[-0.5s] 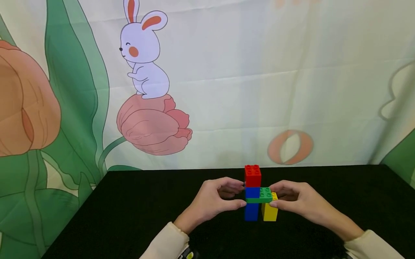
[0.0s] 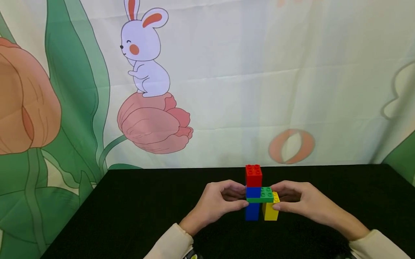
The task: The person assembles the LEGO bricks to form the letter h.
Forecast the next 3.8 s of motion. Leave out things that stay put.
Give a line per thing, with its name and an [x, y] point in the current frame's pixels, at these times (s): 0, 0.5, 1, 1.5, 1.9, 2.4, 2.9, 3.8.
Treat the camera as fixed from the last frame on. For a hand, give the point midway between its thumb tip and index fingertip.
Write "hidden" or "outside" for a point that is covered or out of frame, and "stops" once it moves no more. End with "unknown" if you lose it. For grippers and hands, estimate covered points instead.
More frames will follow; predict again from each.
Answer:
multicolored LEGO letter h assembly: [259, 197] [258, 193] [257, 192] [256, 196] [257, 197] [257, 199] [251, 193] [251, 193]

